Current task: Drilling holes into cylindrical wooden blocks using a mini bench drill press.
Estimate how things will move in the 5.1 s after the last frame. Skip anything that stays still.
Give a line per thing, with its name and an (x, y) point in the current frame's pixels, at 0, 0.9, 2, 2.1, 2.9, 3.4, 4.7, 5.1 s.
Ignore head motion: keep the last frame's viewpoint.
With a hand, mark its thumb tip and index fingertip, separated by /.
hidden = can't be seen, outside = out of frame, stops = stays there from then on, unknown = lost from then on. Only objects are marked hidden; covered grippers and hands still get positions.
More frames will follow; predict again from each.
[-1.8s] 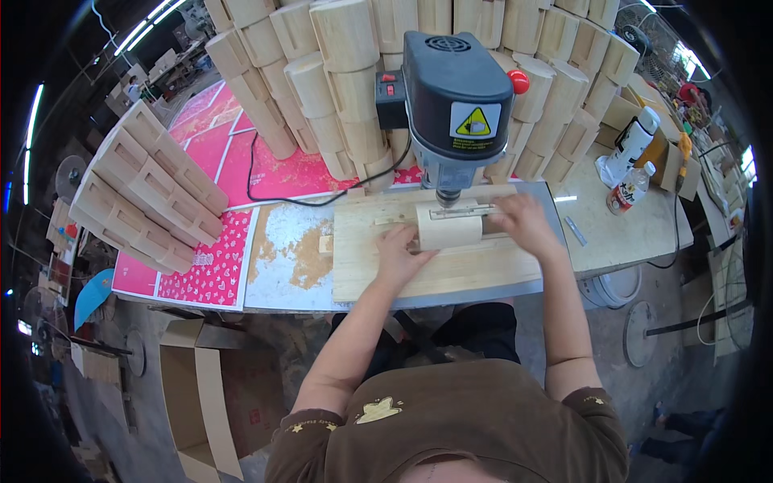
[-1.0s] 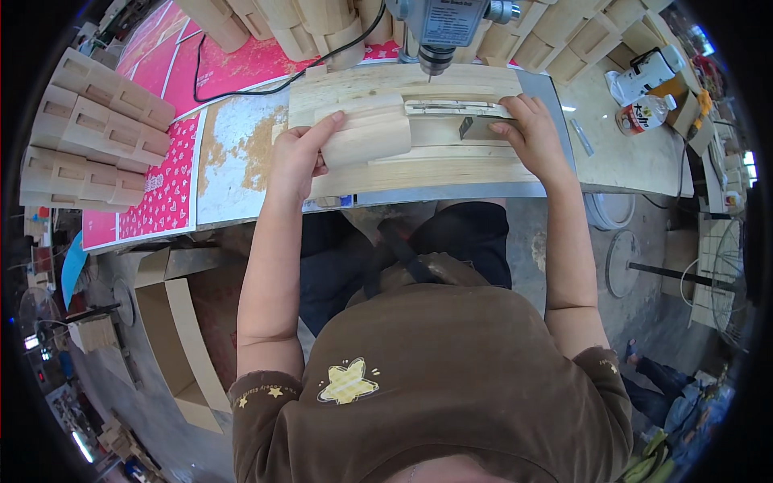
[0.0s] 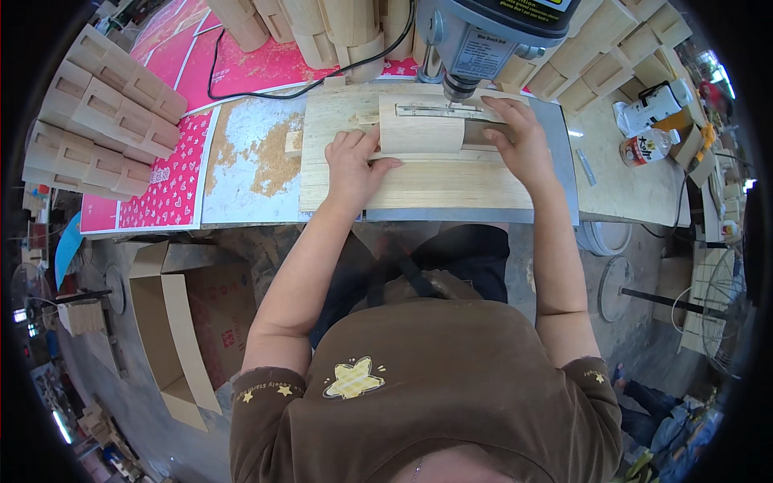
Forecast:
cylindrical wooden block: (422, 124) (426, 126) (448, 130) (449, 129) (432, 133) (365, 161) (442, 174) (428, 125)
wooden jig with metal guide: (473, 130) (480, 135) (495, 137) (496, 136) (485, 140) (462, 162) (494, 177) (481, 131)
left hand: (397, 167)/(383, 127) (400, 165)/(388, 131) (420, 164)/(414, 130) (420, 164)/(414, 131) (408, 163)/(397, 137) (339, 143)/(334, 167) (427, 187)/(407, 176) (410, 165)/(386, 121)
right hand: (489, 131)/(489, 94) (521, 122)/(518, 109) (523, 123)/(516, 117) (523, 123)/(516, 118) (501, 138)/(508, 119) (498, 160)/(504, 140) (501, 176)/(509, 155) (484, 131)/(492, 108)

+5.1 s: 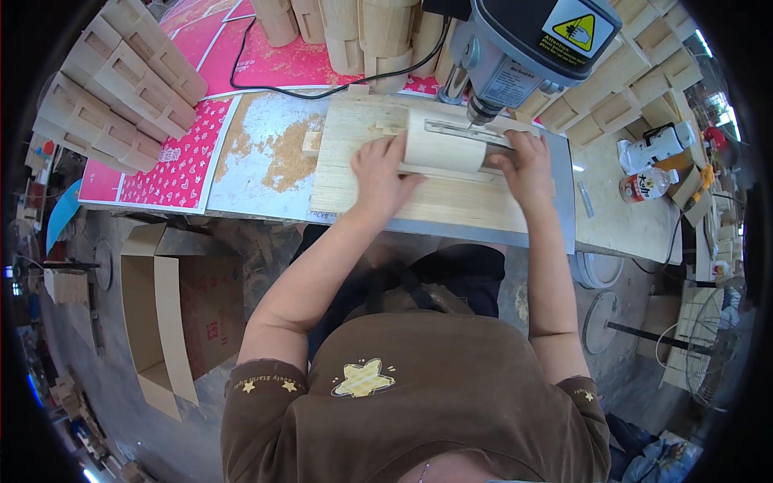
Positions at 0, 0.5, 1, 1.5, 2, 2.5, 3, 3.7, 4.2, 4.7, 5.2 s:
cylindrical wooden block: (444, 142) (438, 140) (443, 140) (457, 144) (469, 147) (465, 146) (466, 146) (214, 148) (160, 147) stops
wooden jig with metal guide: (493, 155) (490, 156) (497, 157) (506, 160) (515, 163) (513, 161) (512, 160) (483, 192) (484, 194) (474, 194) (477, 195)
drill press feed lever with red knob: hidden (599, 41) (561, 120) (606, 61) (570, 108) (583, 103) hidden hidden hidden (606, 28) (606, 28)
left hand: (422, 179)/(405, 133) (412, 176)/(402, 136) (414, 175)/(402, 135) (424, 176)/(416, 136) (435, 178)/(431, 136) (432, 177)/(428, 136) (437, 175)/(427, 149) (208, 149)/(199, 144) (161, 147)/(152, 143) (231, 24)/(214, 12) outside
right hand: (495, 155)/(506, 134) (607, 5)/(594, 6) (548, 149)/(541, 144) (612, 29)/(602, 39) (579, 131)/(569, 136) (599, 91)/(588, 88) (522, 150)/(526, 128) (525, 201)/(528, 184) (524, 203)/(529, 185) (518, 209)/(523, 190) (513, 207)/(519, 189)

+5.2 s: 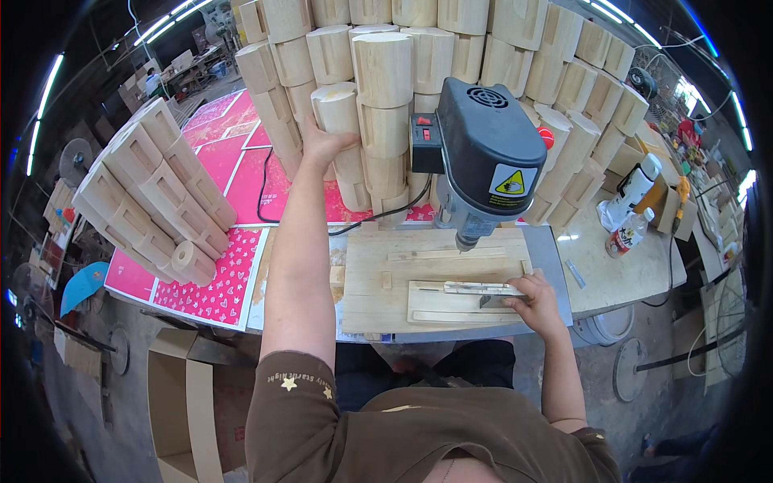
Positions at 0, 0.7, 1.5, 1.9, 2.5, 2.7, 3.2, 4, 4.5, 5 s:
cylindrical wooden block: (337, 112) (390, 285) (460, 291) (440, 262) (438, 265) (435, 265) (422, 268) (457, 265) (459, 269) (453, 264)
wooden jig with metal guide: (477, 301) (477, 294) (497, 291) (480, 266) (484, 266) (482, 266) (456, 268) (503, 264) (491, 270) (495, 264)
drill press feed lever with red knob: (545, 139) hidden hidden hidden hidden (535, 170) (507, 228) (536, 186) (516, 226) (521, 175)
left hand: (355, 134)/(322, 110) (361, 304)/(378, 253) (447, 316)/(430, 267) (425, 301)/(409, 268) (414, 296)/(407, 271) (411, 295)/(408, 273) (403, 297)/(398, 279) (431, 294)/(427, 271) stops
right hand: (508, 303)/(511, 287) (506, 295)/(507, 275) (505, 292)/(506, 273) (488, 264)/(490, 242) (553, 135)/(551, 130) (538, 129)/(537, 138) (499, 259)/(503, 252) (549, 150)/(544, 157) (504, 262)/(506, 252) (525, 112)/(524, 126)

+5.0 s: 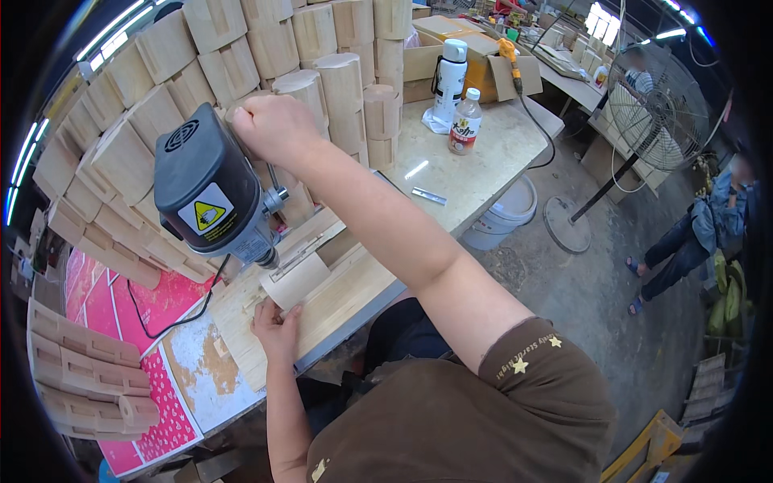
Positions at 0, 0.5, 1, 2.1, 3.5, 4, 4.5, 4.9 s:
cylindrical wooden block: (296, 278) (285, 301) (261, 342) (285, 282) (258, 297) (279, 287) (303, 274) (280, 290)
wooden jig with metal guide: (336, 248) (327, 270) (326, 286) (319, 261) (284, 302) (308, 262) (336, 253) (308, 286)
drill press feed lever with red knob: (268, 171) hidden hidden hidden (274, 213) (291, 213) (306, 213) (276, 186)
left hand: (298, 311)/(283, 300) (285, 334)/(270, 324) (236, 343)/(247, 358) (294, 322)/(263, 305) (272, 324)/(261, 315) (289, 312)/(278, 301) (305, 312)/(282, 293) (289, 316)/(278, 310)
right hand: (230, 115)/(248, 123) (347, 255)/(341, 238) (349, 262)/(341, 246) (332, 254)/(305, 219) (278, 233)/(282, 220) (243, 160)/(249, 163) (318, 249)/(311, 242) (244, 192)/(254, 199)

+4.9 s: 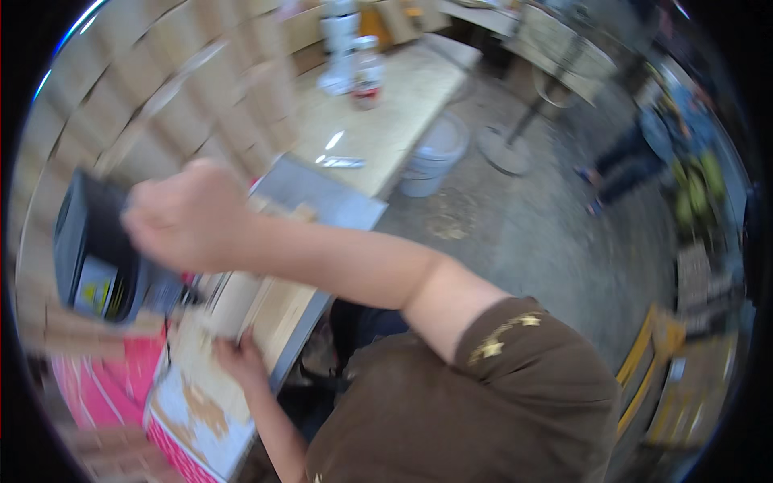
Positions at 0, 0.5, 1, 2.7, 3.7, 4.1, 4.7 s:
cylindrical wooden block: (231, 303) (230, 292) (200, 371) (240, 317) (223, 319) (234, 302) (234, 298)
wooden jig with metal guide: (257, 290) (254, 255) (241, 301) (259, 287) (246, 279) (263, 260) (264, 260)
drill press feed lever with red knob: (182, 202) (140, 180) (140, 180) (140, 180) (140, 180) (172, 189) (226, 203)
left hand: (248, 328)/(235, 325) (244, 317)/(225, 307) (201, 389)/(197, 383) (213, 326)/(223, 319) (238, 348)/(223, 339) (248, 338)/(227, 330) (251, 338)/(226, 325)
right hand: (146, 224)/(159, 226) (190, 242)/(191, 209) (255, 273)/(249, 256) (258, 283)/(249, 270) (249, 256)/(248, 246) (142, 93)/(155, 96) (240, 244)/(230, 239)

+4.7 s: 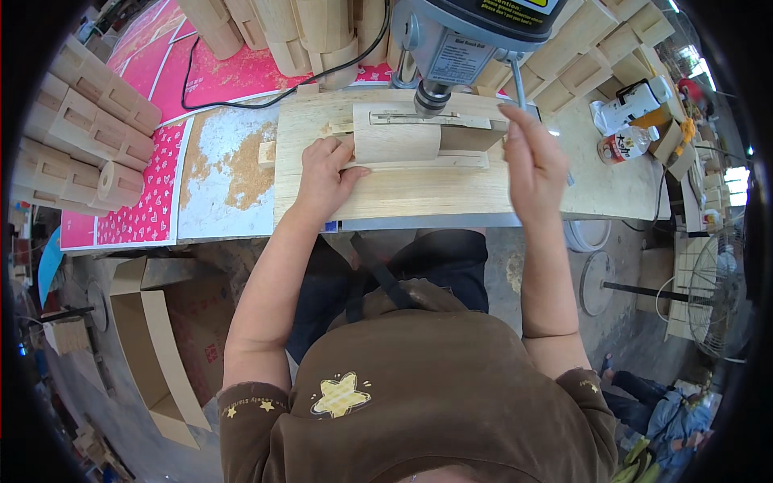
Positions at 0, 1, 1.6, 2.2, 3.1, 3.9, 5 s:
cylindrical wooden block: (396, 133) (414, 133) (420, 134) (411, 130) (155, 154) (100, 178) (100, 178)
cylindrical wooden block: (280, 21) (280, 21) (280, 21) (280, 21) (280, 21) (280, 21) (305, 147)
wooden jig with metal guide: (455, 141) (475, 139) (480, 141) (476, 140) (432, 174) (430, 179) (435, 173)
drill press feed lever with red knob: (518, 85) (532, 59) (518, 85) hidden hidden hidden hidden
left hand: (362, 173)/(361, 141) (386, 170)/(382, 137) (389, 172)/(384, 138) (397, 165)/(388, 135) (122, 178)/(113, 174) (111, 119)/(89, 116) (287, 180)/(298, 107)
right hand: (514, 122)/(507, 109) (564, 45)/(548, 51) (523, 114)/(511, 109) (510, 57)/(505, 60) (487, 182)/(490, 167) (483, 195)/(486, 179) (479, 178)/(481, 158)

